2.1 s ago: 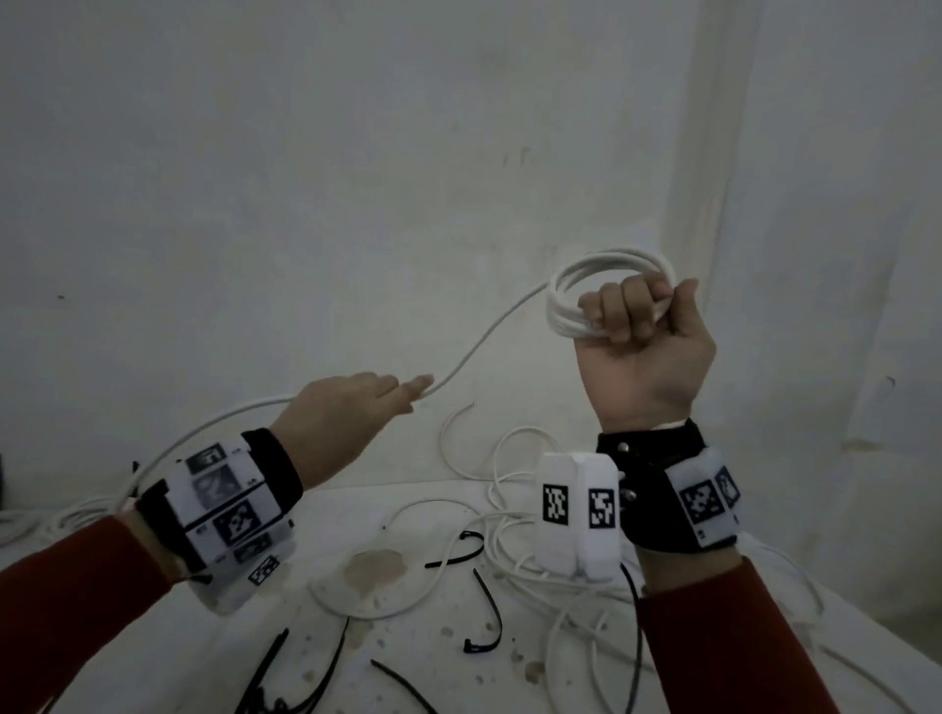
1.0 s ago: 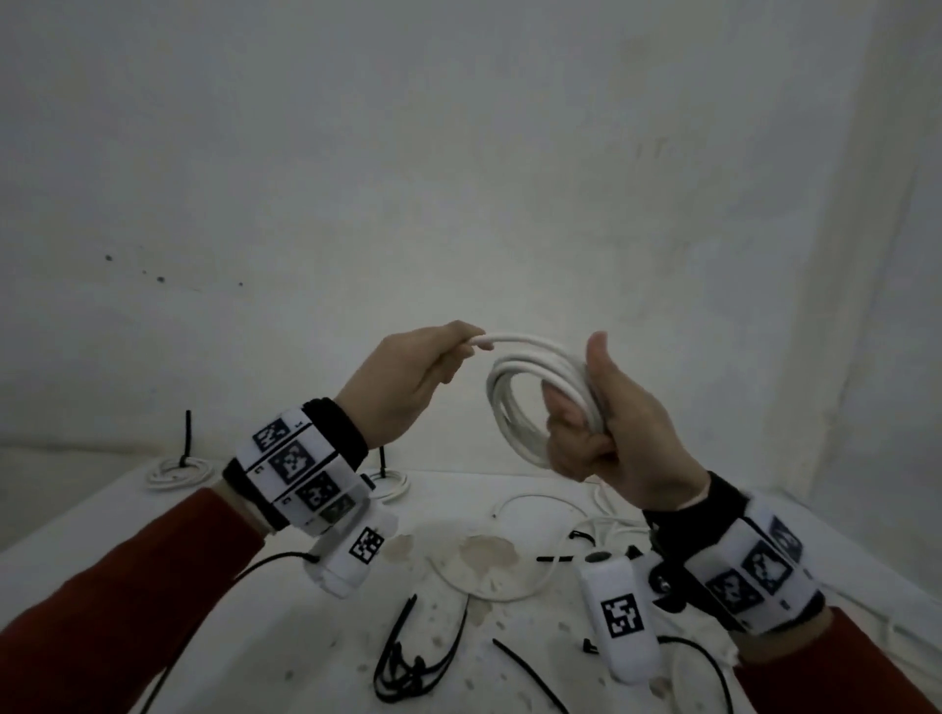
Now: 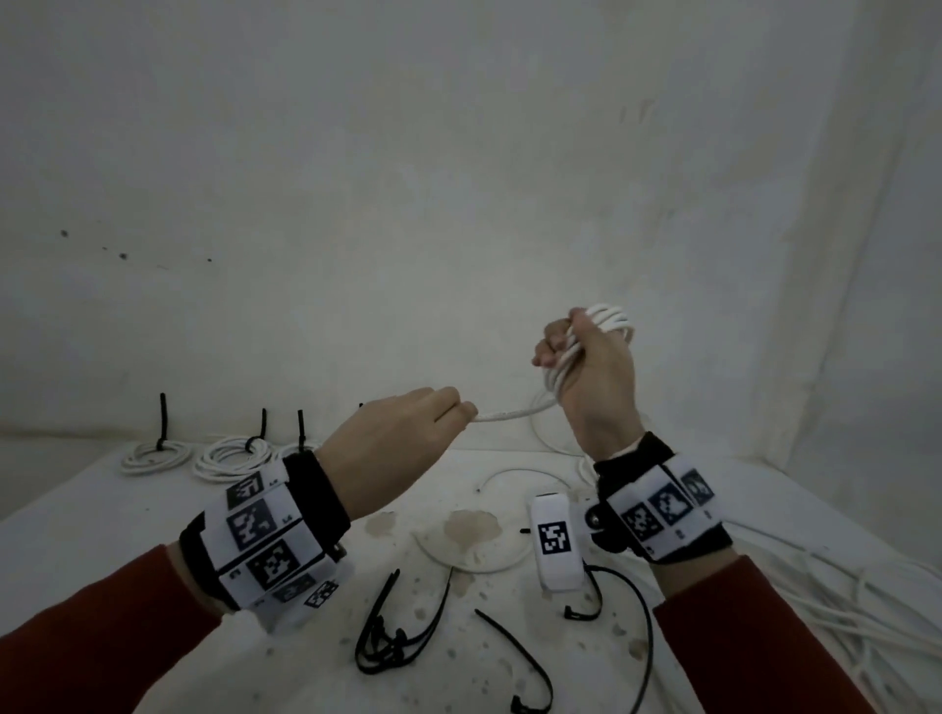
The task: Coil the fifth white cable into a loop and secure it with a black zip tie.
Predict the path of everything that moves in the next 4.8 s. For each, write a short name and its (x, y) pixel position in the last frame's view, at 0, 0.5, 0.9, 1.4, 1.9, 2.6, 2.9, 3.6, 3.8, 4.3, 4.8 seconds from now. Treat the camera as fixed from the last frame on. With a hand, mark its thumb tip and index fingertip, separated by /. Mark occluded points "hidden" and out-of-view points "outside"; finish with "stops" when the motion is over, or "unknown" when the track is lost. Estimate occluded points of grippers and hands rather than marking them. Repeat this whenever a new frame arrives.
white cable: (586, 346) (464, 442) (461, 457) (483, 495) (457, 554) (404, 493) (422, 464) (452, 485) (450, 496) (450, 499) (459, 492)
black zip tie: (527, 654) (527, 654) (527, 654) (527, 654) (527, 654) (471, 577) (442, 490) (459, 438) (455, 435) (460, 432) (449, 426)
left hand: (440, 423)/(465, 411) (457, 398)/(428, 392) (447, 407)/(424, 422) (492, 467)/(463, 456) (465, 501)/(441, 524) (387, 441)/(389, 470) (400, 417)/(406, 446) (470, 457)/(449, 478) (467, 455)/(449, 484) (461, 451)/(441, 482) (446, 430)/(417, 467)
right hand: (572, 313)/(571, 324) (462, 384)/(443, 462) (503, 364)/(471, 469) (521, 385)/(501, 427) (493, 483)/(494, 500) (488, 592)/(494, 590) (456, 498)/(461, 497) (458, 430)/(465, 424) (454, 433)/(460, 434) (467, 438)/(469, 425) (462, 438)/(463, 427)

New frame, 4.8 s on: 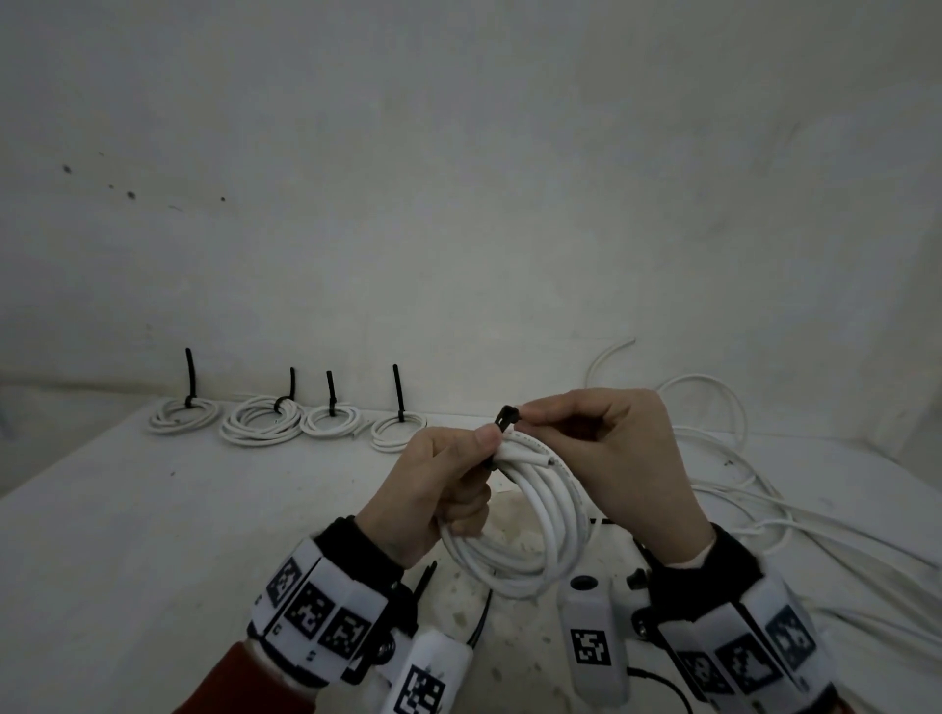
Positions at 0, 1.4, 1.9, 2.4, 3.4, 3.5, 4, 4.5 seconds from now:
white cable: (517, 514) (522, 526) (518, 516) (521, 519) (448, 428) (448, 432) (438, 451) (471, 451)
black zip tie: (505, 423) (508, 427) (507, 424) (515, 437) (459, 410) (458, 410) (420, 378) (470, 381)
left hand: (502, 431)/(459, 470) (504, 433)/(473, 481) (511, 425)/(475, 470) (517, 426)/(490, 475) (445, 389)/(464, 409) (443, 390)/(465, 408) (423, 376)/(415, 433) (433, 415)/(441, 423)
right hand: (517, 429)/(521, 417) (534, 415)/(532, 403) (523, 420)/(541, 373) (535, 412)/(590, 371) (464, 448)/(464, 506) (462, 450)/(461, 512) (497, 409)/(511, 398) (491, 444)/(507, 443)

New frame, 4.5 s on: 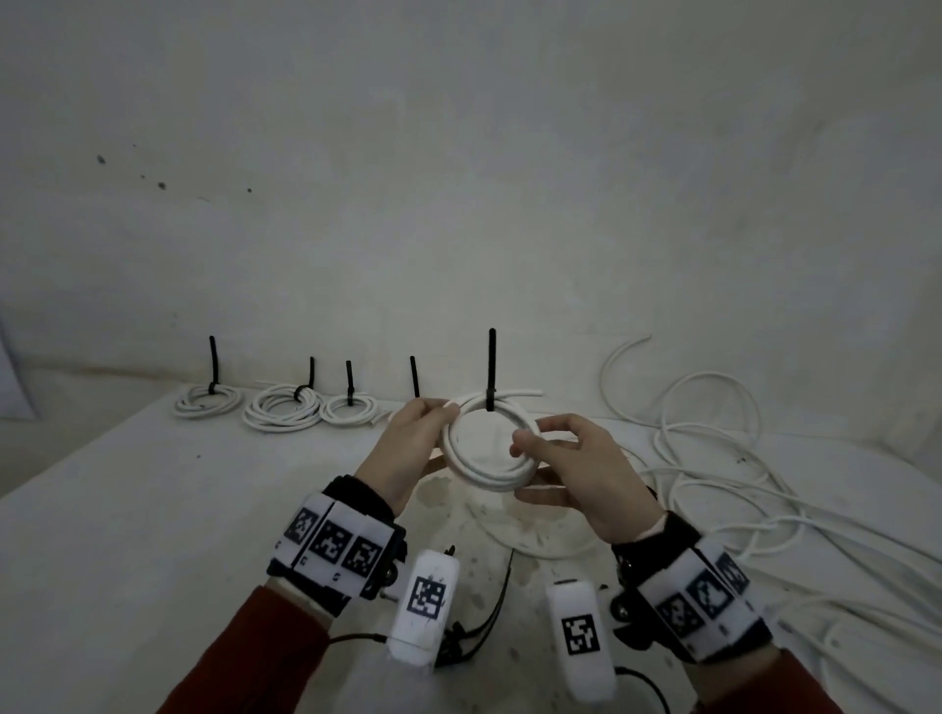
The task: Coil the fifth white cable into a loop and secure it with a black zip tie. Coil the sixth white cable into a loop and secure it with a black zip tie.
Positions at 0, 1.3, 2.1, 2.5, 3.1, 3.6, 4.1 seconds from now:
black zip tie: (492, 371) (487, 408) stops
white cable: (542, 556) (580, 555) (624, 329) (577, 364) (550, 117) (513, 171) (760, 243)
left hand: (455, 404)/(462, 412) (560, 504)/(552, 500) (494, 282)/(508, 296) (363, 308)/(361, 320) (456, 176)/(456, 210) (275, 140)/(290, 173) (371, 291)/(404, 282)
right hand: (513, 432)/(527, 433) (588, 464)/(577, 459) (683, 420)/(666, 421) (713, 328)/(749, 365) (530, 175)/(534, 179) (687, 315)/(693, 365) outside

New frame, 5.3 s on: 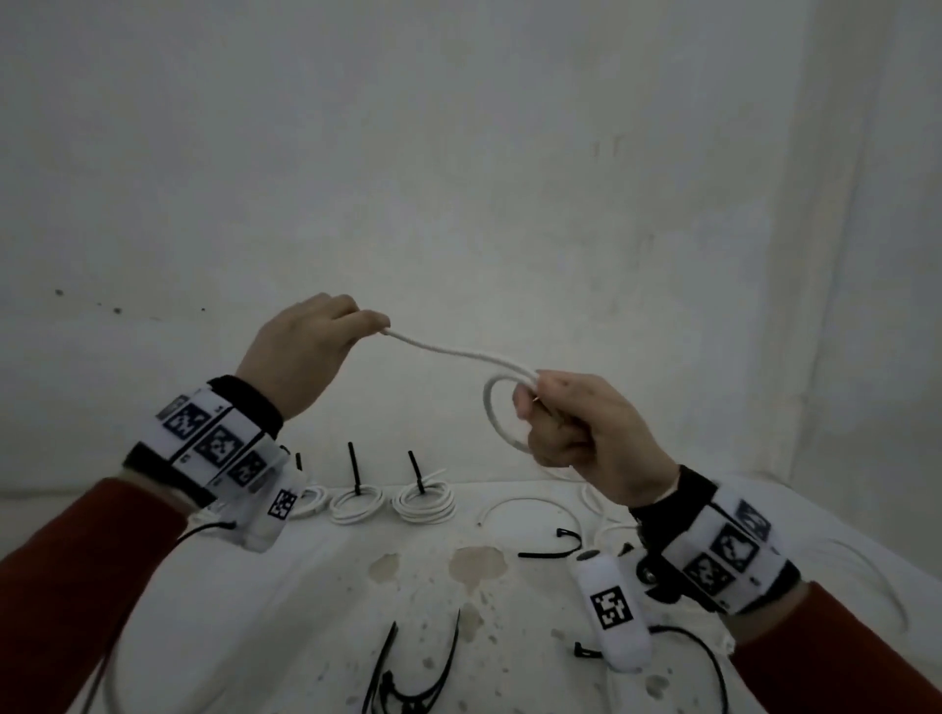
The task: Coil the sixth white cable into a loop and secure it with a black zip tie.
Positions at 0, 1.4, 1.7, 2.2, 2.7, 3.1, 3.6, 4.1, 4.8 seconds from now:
white cable: (493, 368) (478, 410) (537, 407) (637, 349) (562, 386) (507, 452) (502, 430) (513, 437) (579, 391)
left hand: (364, 330)/(379, 330) (446, 377)/(450, 375) (422, 376)/(492, 332) (404, 459)/(479, 398) (401, 450)/(457, 427) (438, 394)/(460, 388) (470, 399)/(483, 427) (493, 399)/(496, 418) (433, 480)/(465, 468)
right hand: (539, 374)/(525, 414) (495, 384)/(503, 456) (578, 348)/(592, 414) (684, 325)/(667, 333) (531, 391)/(532, 403) (521, 389)/(523, 483) (544, 363)/(518, 434) (544, 381)/(540, 432) (619, 361)/(612, 358)

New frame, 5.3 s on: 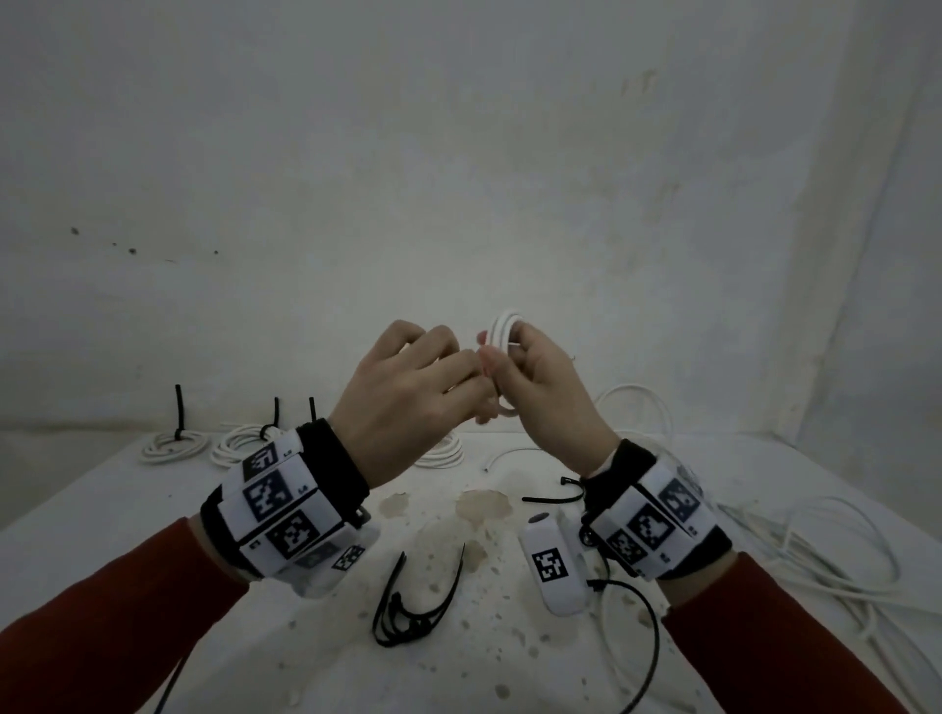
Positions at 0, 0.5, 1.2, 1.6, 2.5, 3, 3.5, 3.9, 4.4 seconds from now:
white cable: (505, 358) (480, 424) (490, 469) (372, 494) (359, 497) (392, 488) (447, 505) (452, 528) (464, 540)
black zip tie: hidden hidden hidden (452, 588) (431, 547) (453, 494) (447, 471) (442, 457) (462, 473)
left hand: (501, 384)/(472, 385) (490, 378)/(471, 357) (488, 412)/(492, 422) (369, 442)/(364, 457) (349, 446)/(343, 464) (378, 441)/(376, 455) (440, 446)/(437, 463) (454, 470)/(444, 489) (461, 487)/(444, 503)
right hand: (487, 348)/(481, 353) (491, 361)/(484, 411) (516, 383)/(527, 377) (446, 537)/(450, 542) (427, 551)/(437, 556) (484, 508)/(485, 518) (463, 474)/(468, 473) (460, 479)/(455, 462) (460, 451)/(474, 431)

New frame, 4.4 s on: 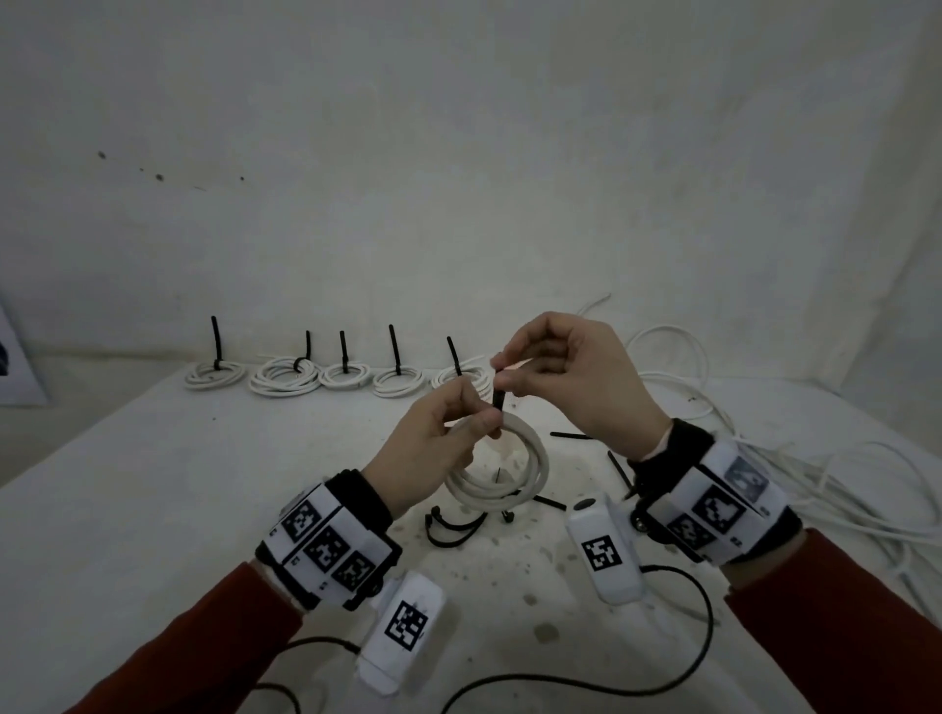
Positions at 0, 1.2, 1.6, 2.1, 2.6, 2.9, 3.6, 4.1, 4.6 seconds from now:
white cable: (499, 461) (493, 446) (493, 458) (480, 460) (488, 448) (484, 433) (473, 401) (479, 385) (482, 386)
black zip tie: (497, 397) (492, 377) (499, 386) (504, 398) (528, 408) (503, 380) (488, 373) (500, 358) (505, 368)
left hand: (496, 411)/(479, 426) (489, 397)/(463, 408) (492, 409)/(473, 422) (496, 418)/(476, 428) (515, 425)/(499, 426) (493, 398)/(477, 394) (471, 349)/(466, 364) (485, 361)/(488, 361) (489, 372)/(491, 375)
right hand: (496, 375)/(511, 356) (504, 373)/(500, 361) (507, 373)/(501, 368) (521, 378)/(506, 369) (519, 372)/(516, 341) (519, 369)/(520, 401) (492, 419)/(477, 379) (503, 374)/(487, 386) (505, 379)/(494, 384)

